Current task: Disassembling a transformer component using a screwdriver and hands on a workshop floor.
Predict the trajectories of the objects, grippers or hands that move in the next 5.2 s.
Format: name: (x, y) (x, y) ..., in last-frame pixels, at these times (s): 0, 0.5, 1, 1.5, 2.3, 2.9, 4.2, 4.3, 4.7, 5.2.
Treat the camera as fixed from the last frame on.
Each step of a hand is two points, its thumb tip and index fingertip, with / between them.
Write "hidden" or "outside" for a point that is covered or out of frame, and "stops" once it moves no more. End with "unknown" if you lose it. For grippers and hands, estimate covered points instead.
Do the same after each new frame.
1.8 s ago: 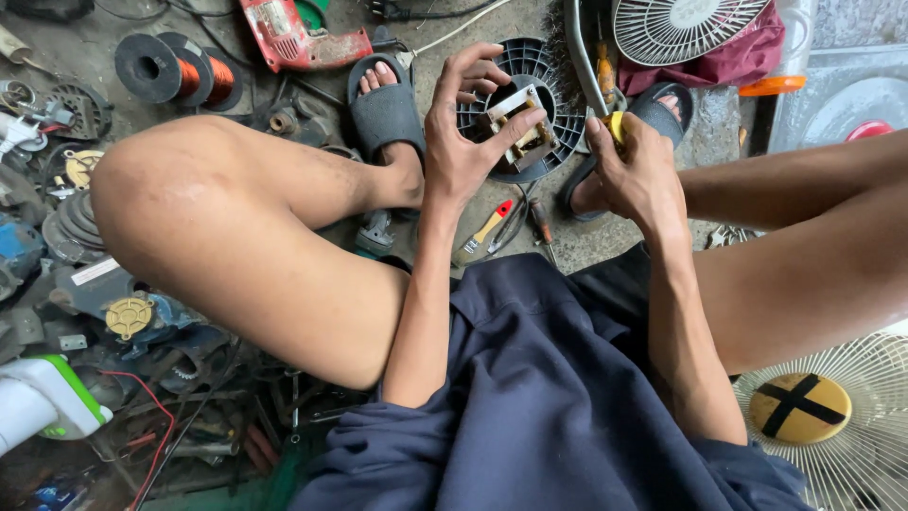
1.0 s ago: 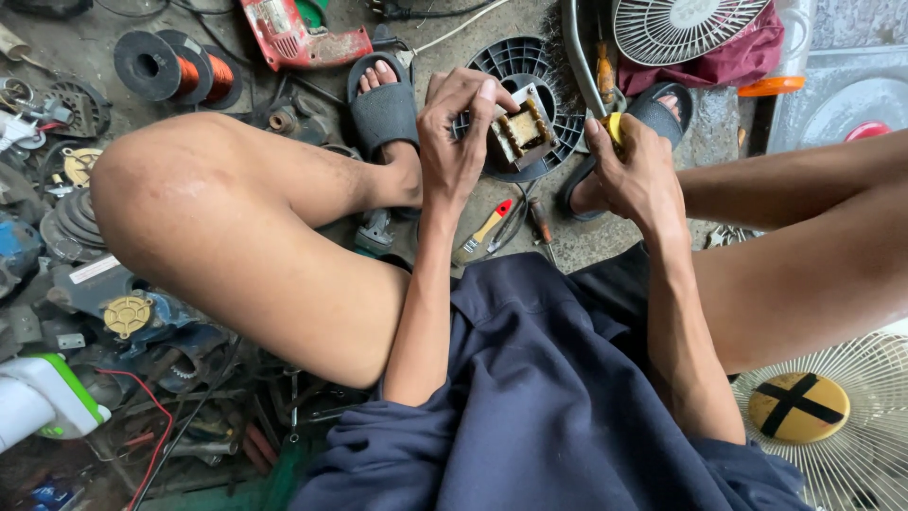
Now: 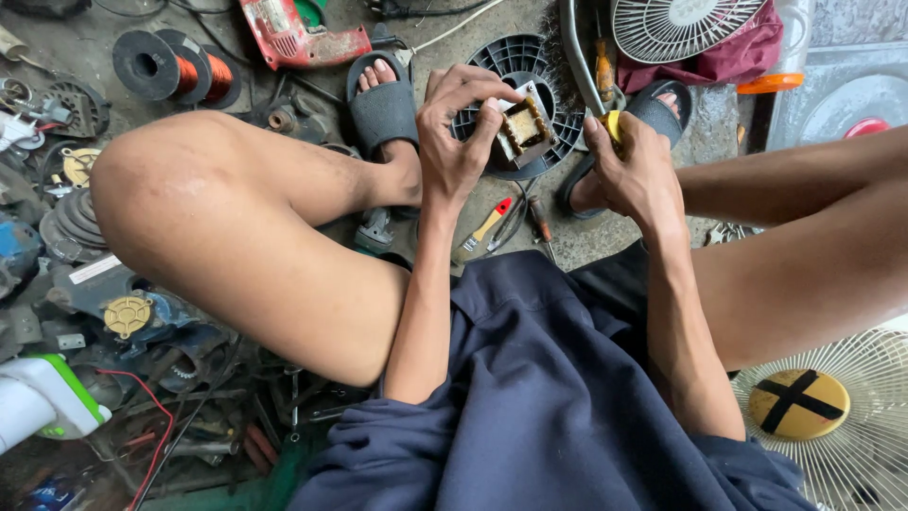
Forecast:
rusty metal transformer core with cream bobbin: (522, 126) (521, 127) (520, 127) (516, 124) (518, 121) (489, 114) (497, 101) (499, 101) (509, 109) (514, 111)
hacksaw with yellow handle: (590, 85) (591, 86) (591, 87) (601, 118) (606, 123) (617, 114) (620, 107) (618, 107) (619, 108) (632, 109)
left hand: (502, 105)/(520, 100) (492, 101)/(512, 95) (493, 96)/(511, 87) (553, 165)/(484, 68) (532, 151)/(496, 83) (522, 133)/(461, 92) (521, 125)/(467, 86) (522, 122)/(468, 89) (557, 148)/(485, 110) (519, 147)/(490, 75)
right hand: (589, 121)/(604, 153) (591, 121)/(605, 153) (593, 121)/(608, 154) (606, 154)/(639, 186) (612, 158)/(631, 190) (619, 153)/(632, 184) (625, 141)/(632, 174) (626, 141)/(630, 176) (629, 141)/(631, 174) (633, 148)/(643, 180)

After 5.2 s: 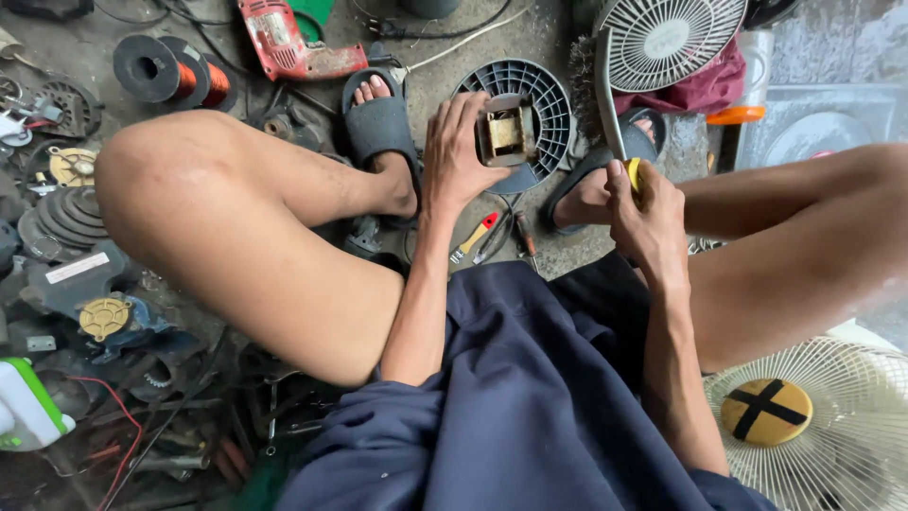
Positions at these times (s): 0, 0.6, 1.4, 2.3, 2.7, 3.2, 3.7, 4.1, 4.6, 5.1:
rusty metal transformer core with cream bobbin: (506, 132) (506, 125) (493, 131) (505, 128) (497, 125) (486, 111) (490, 100) (494, 102) (497, 109) (500, 115)
hacksaw with yellow handle: (614, 133) (558, 133) (492, 70) (589, 120) (594, 114) (574, 98) (569, 94) (573, 95) (570, 100) outside
left hand: (511, 166)/(485, 98) (528, 152)/(468, 105) (512, 146)/(472, 108) (540, 150)/(489, 107) (485, 113)/(478, 101) (468, 85)/(459, 59) (470, 77)/(472, 65) (478, 82)/(476, 62) (464, 88)/(474, 72) (479, 103)/(475, 85)
right hand: (616, 169)/(625, 199) (566, 173)/(588, 199) (498, 105)/(522, 123) (591, 155)/(606, 188) (596, 148)/(612, 183) (582, 133)/(586, 160) (575, 138)/(588, 172) (579, 139)/(590, 174) (580, 144)/(589, 175) (617, 47)/(635, 61)

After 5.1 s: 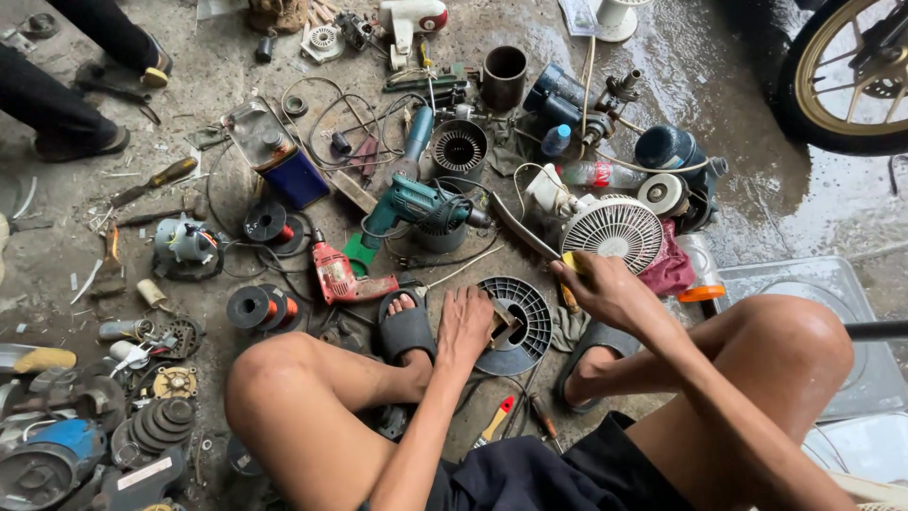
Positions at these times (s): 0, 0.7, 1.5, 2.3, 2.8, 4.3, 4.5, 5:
rusty metal transformer core with cream bobbin: (501, 322) (495, 328) (483, 304) (438, 335) (461, 333) (457, 322) (461, 321) (470, 313)
hacksaw with yellow handle: (536, 243) (516, 288) (527, 338) stops
left hand: (484, 315)/(479, 304) (484, 314)/(475, 309) (485, 333)/(486, 297) (392, 379)/(439, 298) (434, 397)/(462, 312) (441, 381)/(451, 300) (450, 384)/(454, 299) (467, 370)/(455, 319)
right hand: (559, 277)/(577, 283) (548, 322)/(548, 306) (538, 250)/(515, 253) (496, 320)/(497, 299) (496, 323)/(497, 302) (491, 316)/(498, 290) (496, 315)/(493, 291) (497, 311)/(490, 285)

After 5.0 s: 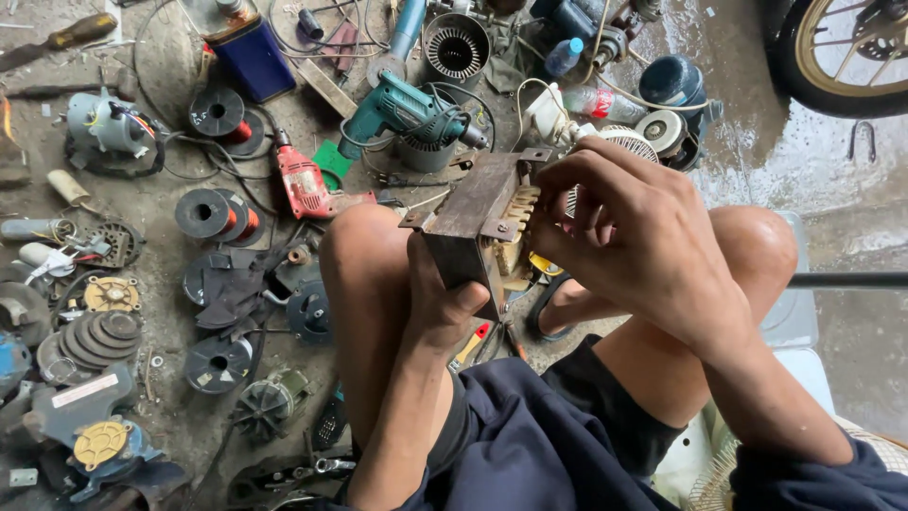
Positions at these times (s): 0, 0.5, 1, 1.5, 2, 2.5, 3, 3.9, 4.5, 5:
rusty metal transformer core with cream bobbin: (484, 227) (478, 225) (491, 229) (453, 228) (461, 224) (457, 215) (460, 217) (462, 221) (471, 221) (471, 224)
left hand: (483, 292)/(458, 232) (471, 287)/(453, 228) (479, 289)/(459, 229) (432, 288)/(446, 203) (448, 286)/(447, 222) (455, 270)/(450, 217) (464, 268)/(462, 225) (466, 273)/(470, 230) (475, 273)/(474, 238) (466, 273)/(477, 214)
right hand: (542, 228)/(543, 194) (529, 218)/(535, 188) (543, 220)/(543, 188) (550, 200)/(565, 177) (526, 214)/(534, 193) (515, 204)/(522, 188) (512, 206)/(514, 189) (513, 209)/(514, 187) (520, 212)/(525, 196) (520, 218)/(533, 206)

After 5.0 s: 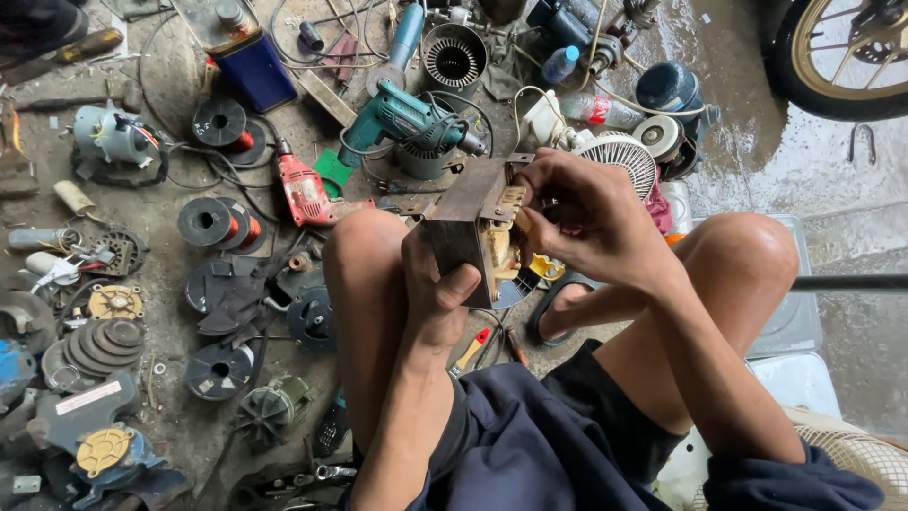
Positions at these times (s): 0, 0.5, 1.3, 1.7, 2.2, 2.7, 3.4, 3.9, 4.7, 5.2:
rusty metal transformer core with cream bobbin: (477, 227) (441, 231) (455, 248) (467, 238) (489, 238) (492, 234) (466, 226) (465, 225) (465, 225) (476, 223)
left hand: (472, 273)/(482, 218) (427, 285)/(442, 201) (422, 304)/(433, 224) (446, 285)/(456, 218) (489, 289)/(484, 226) (505, 294)/(485, 201) (475, 274)/(467, 235) (473, 270)/(466, 236) (471, 271)/(465, 230) (510, 269)/(465, 204)
right hand: (524, 221)/(536, 209) (530, 215)/(536, 206) (508, 235)/(500, 183) (513, 224)/(503, 176) (512, 232)/(505, 179) (523, 226)/(514, 173) (509, 214)/(516, 194) (509, 212)/(509, 193) (507, 223)/(510, 218) (520, 228)/(518, 226)

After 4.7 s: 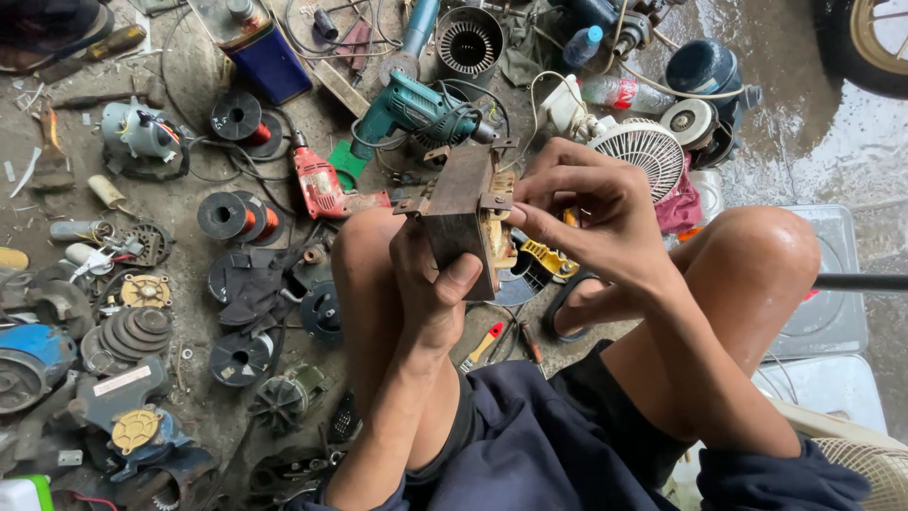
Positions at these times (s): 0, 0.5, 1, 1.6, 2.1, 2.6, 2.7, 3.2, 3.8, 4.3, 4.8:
rusty metal transformer core with cream bobbin: (467, 219) (479, 217) (480, 217) (478, 218) (483, 216) (486, 215) (489, 213) (522, 222) (532, 212) (543, 191) (543, 186)
left hand: (470, 266)/(469, 223) (512, 263)/(469, 197) (511, 263)/(469, 194) (516, 265)/(483, 206) (514, 268)/(479, 208) (521, 266)/(472, 193) (531, 267)/(470, 184) (557, 260)/(481, 171) (577, 269)/(505, 169) (542, 180)/(547, 166) (538, 148)/(547, 142)
right hand: (509, 216)/(513, 211) (523, 222)/(522, 219) (519, 224)/(522, 212) (519, 218)/(527, 215) (523, 218)/(530, 207) (537, 207)/(538, 205) (543, 186)/(548, 206) (596, 197)/(523, 184) (572, 203)/(541, 181) (564, 185)/(529, 170) (557, 181)/(522, 170)

